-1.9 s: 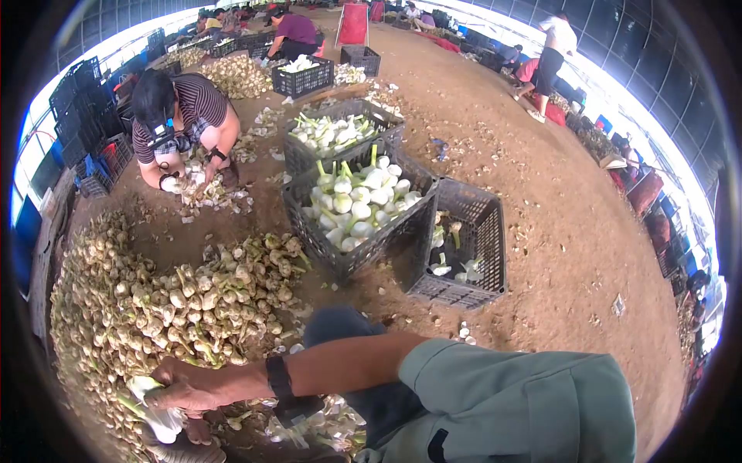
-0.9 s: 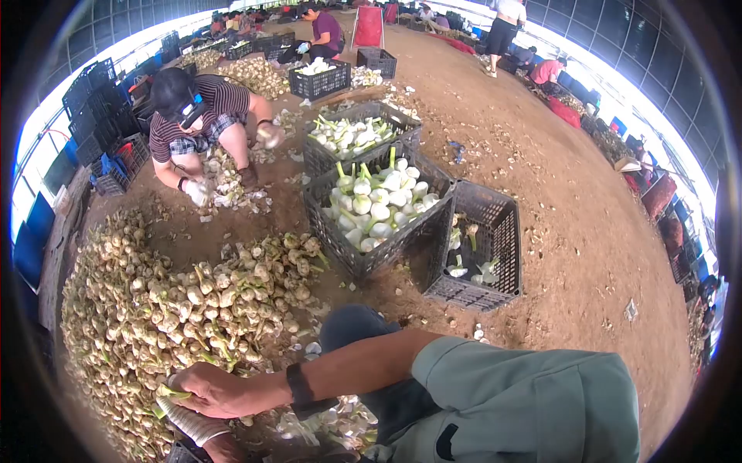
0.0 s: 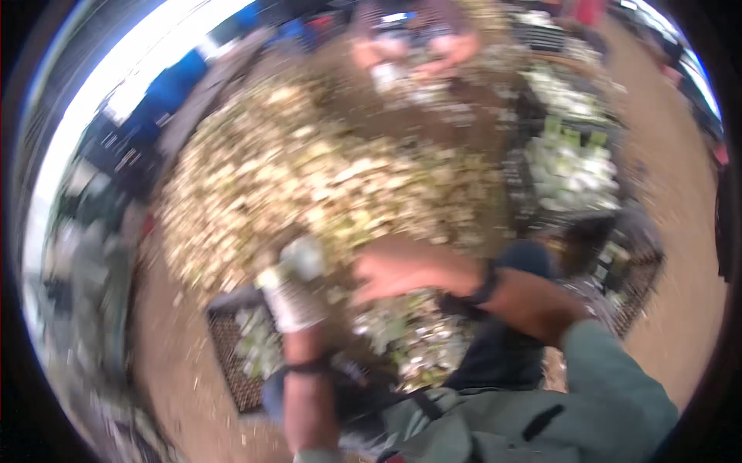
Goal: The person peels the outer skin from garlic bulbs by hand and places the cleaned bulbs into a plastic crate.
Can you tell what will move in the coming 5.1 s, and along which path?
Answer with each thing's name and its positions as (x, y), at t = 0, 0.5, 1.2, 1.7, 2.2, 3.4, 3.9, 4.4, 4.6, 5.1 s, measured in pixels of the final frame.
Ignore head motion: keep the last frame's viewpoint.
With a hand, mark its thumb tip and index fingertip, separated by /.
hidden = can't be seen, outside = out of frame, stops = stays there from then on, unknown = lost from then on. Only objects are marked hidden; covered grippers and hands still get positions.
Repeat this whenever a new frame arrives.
white garlic bulb with short green stem: (303, 257) (322, 265) (316, 256) (334, 250) (333, 252) (297, 260) (217, 309) (322, 273) (426, 219) hidden
left hand: (276, 250)/(287, 231) (318, 246)/(325, 221) (325, 248)/(318, 229) (301, 230)/(327, 232) (305, 238)/(322, 224) (256, 251)/(293, 237) (191, 309)/(214, 290) (305, 280)/(299, 261) (387, 283)/(355, 236) (342, 263)/(332, 246)
right hand: (360, 293)/(384, 278) (338, 251)/(343, 241) (346, 251)/(350, 250) (356, 220)/(366, 208) (338, 242)/(345, 227) (375, 282)/(384, 276) (368, 274)/(373, 274) (320, 267)/(321, 267) (428, 199)/(409, 205) (519, 157)/(513, 169)

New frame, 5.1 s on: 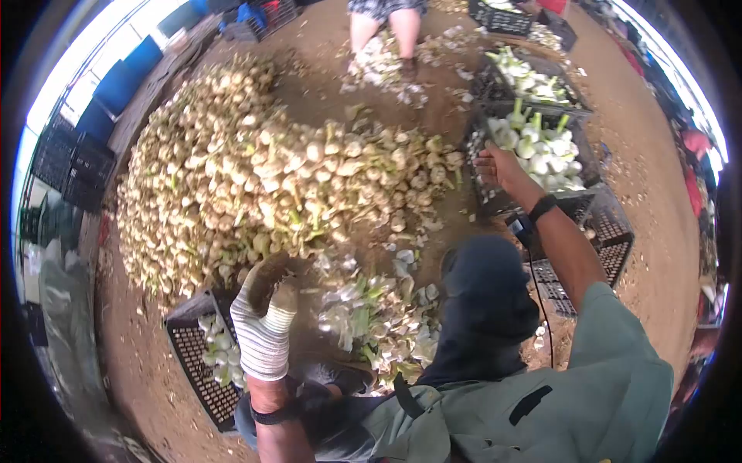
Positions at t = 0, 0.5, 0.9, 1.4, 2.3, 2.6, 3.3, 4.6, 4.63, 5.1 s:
garlic bulb with long green stem: hidden hidden (392, 182) (269, 237) (272, 237) (282, 233) (273, 253) (256, 276) (257, 276) (253, 270)
left hand: (297, 280)/(284, 257) (296, 293)/(285, 271) (310, 296)/(296, 274) (241, 263)/(268, 225) (292, 252)/(252, 222) (309, 244)/(253, 218) (297, 259)/(250, 235) (201, 255)/(268, 255) (200, 254)/(268, 254) (208, 271)/(268, 254)
right hand: (486, 140)/(479, 153) (383, 157)/(387, 138) (382, 174)/(396, 162) (245, 209)/(253, 222) (281, 221)/(299, 210) (291, 210)/(311, 212) (284, 230)/(297, 231) (259, 254)/(259, 247) (257, 257)/(256, 244) (264, 238)/(263, 242)

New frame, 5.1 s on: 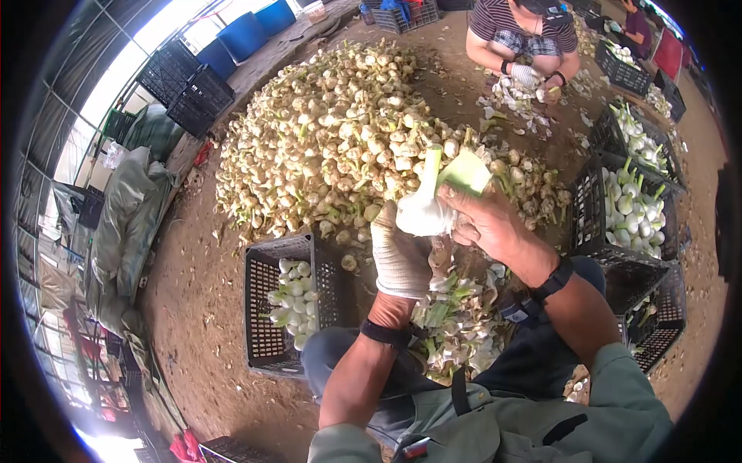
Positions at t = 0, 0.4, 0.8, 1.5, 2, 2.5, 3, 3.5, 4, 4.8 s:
garlic bulb with long green stem: (423, 212) (402, 215) (389, 212) (427, 230) (412, 236) (422, 239) (428, 244) (414, 243) (408, 253) (569, 200)
left hand: (383, 198)/(437, 204) (408, 190)/(426, 188) (355, 202)/(376, 179) (387, 204)/(425, 192) (376, 213)/(409, 197) (410, 220)/(419, 202) (403, 221)/(417, 201) (382, 226)/(396, 191) (372, 238)/(397, 196) (533, 258)/(501, 187)
right hand: (448, 187)/(439, 192) (428, 215)/(427, 215) (458, 224)/(460, 209) (454, 221)/(449, 209) (454, 214)/(460, 210) (444, 228)/(449, 220) (460, 191)/(456, 196) (459, 211)/(459, 210) (434, 222)/(434, 237) (596, 182)/(568, 186)

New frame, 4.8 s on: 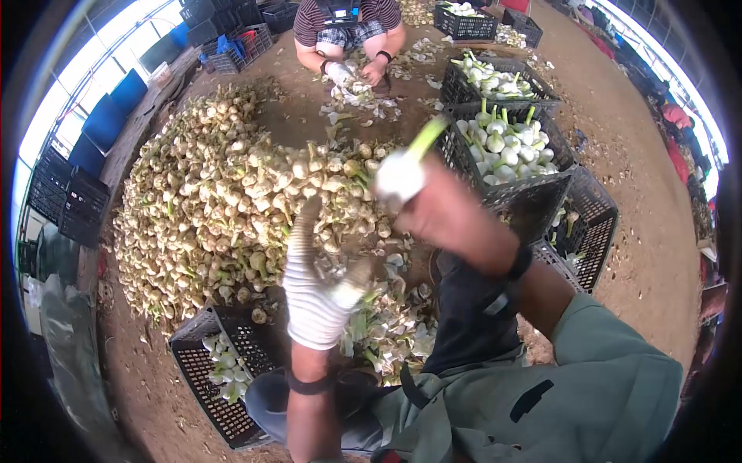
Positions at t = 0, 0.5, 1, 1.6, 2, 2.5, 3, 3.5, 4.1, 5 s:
garlic bulb with thick green stem: hidden hidden (432, 195) (352, 195) (271, 244) (268, 258) (282, 241) (279, 251) (274, 256) (269, 272)
left hand: (366, 257)/(308, 202) (278, 264)/(278, 246) (318, 260)/(311, 255) (331, 232)/(305, 211) (289, 250)/(254, 218) (293, 256)/(246, 233) (304, 244)/(258, 224) (302, 246)/(256, 230) (252, 252)/(252, 233) (226, 264)/(265, 254)
right hand: (423, 144)/(393, 163) (428, 185)/(429, 182) (424, 195)/(430, 191) (370, 178)/(364, 174) (285, 218)/(285, 215) (276, 240)/(276, 237) (291, 222)/(304, 225) (285, 228)/(294, 231) (281, 208)/(268, 235) (272, 240)/(269, 247)

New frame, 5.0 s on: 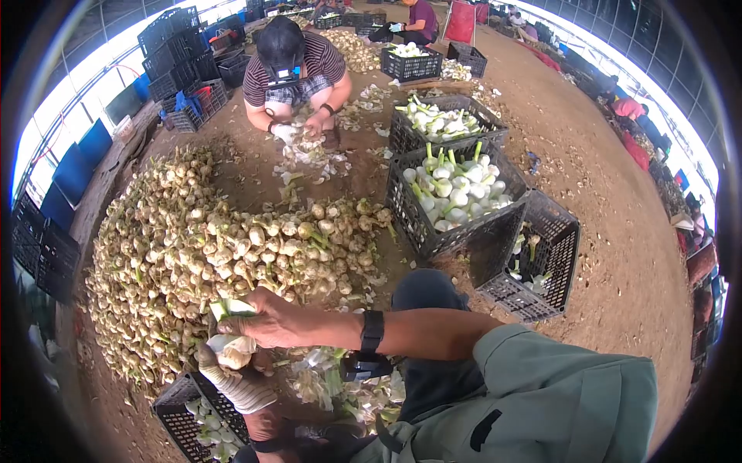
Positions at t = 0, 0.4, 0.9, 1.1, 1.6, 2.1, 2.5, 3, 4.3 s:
garlic bulb with thick green stem: (232, 348) (231, 328) (231, 345) (224, 340) (222, 326) (226, 337) (200, 357) (194, 368) (232, 354)
left hand: (193, 343)/(227, 332) (218, 334)/(207, 308) (193, 338)/(217, 318) (200, 342)/(226, 321) (222, 325)/(207, 307) (233, 326)/(222, 315) (163, 354)/(178, 332) (160, 366)/(167, 339) (203, 348)/(213, 333)
right hand: (230, 320)/(229, 325) (241, 290)/(225, 297) (227, 310)/(230, 310) (223, 306)/(224, 315) (223, 307)/(220, 307) (233, 328)/(221, 331) (236, 334)/(238, 327) (245, 368)/(251, 351) (248, 305)/(251, 297)

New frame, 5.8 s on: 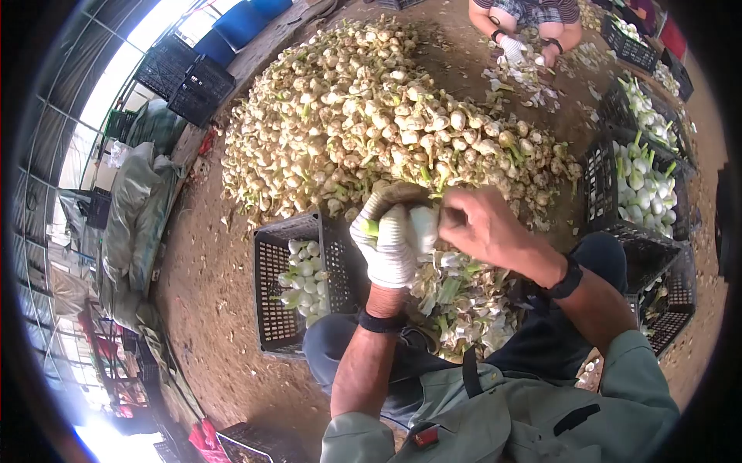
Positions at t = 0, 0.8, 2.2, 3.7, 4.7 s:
garlic bulb with thick green stem: (419, 228) (404, 220) hidden hidden hidden
garlic bulb with long pale stem: hidden hidden (557, 199) (408, 212) (416, 208)
left hand: (401, 204)/(416, 189) (368, 185)/(399, 184) (445, 187)/(444, 188) (429, 221)/(402, 174) (376, 188)/(427, 188)
right hand: (443, 216)/(456, 215) (459, 190)/(471, 192) (551, 197)/(558, 192) (445, 132)/(439, 146) (443, 184)/(443, 176)

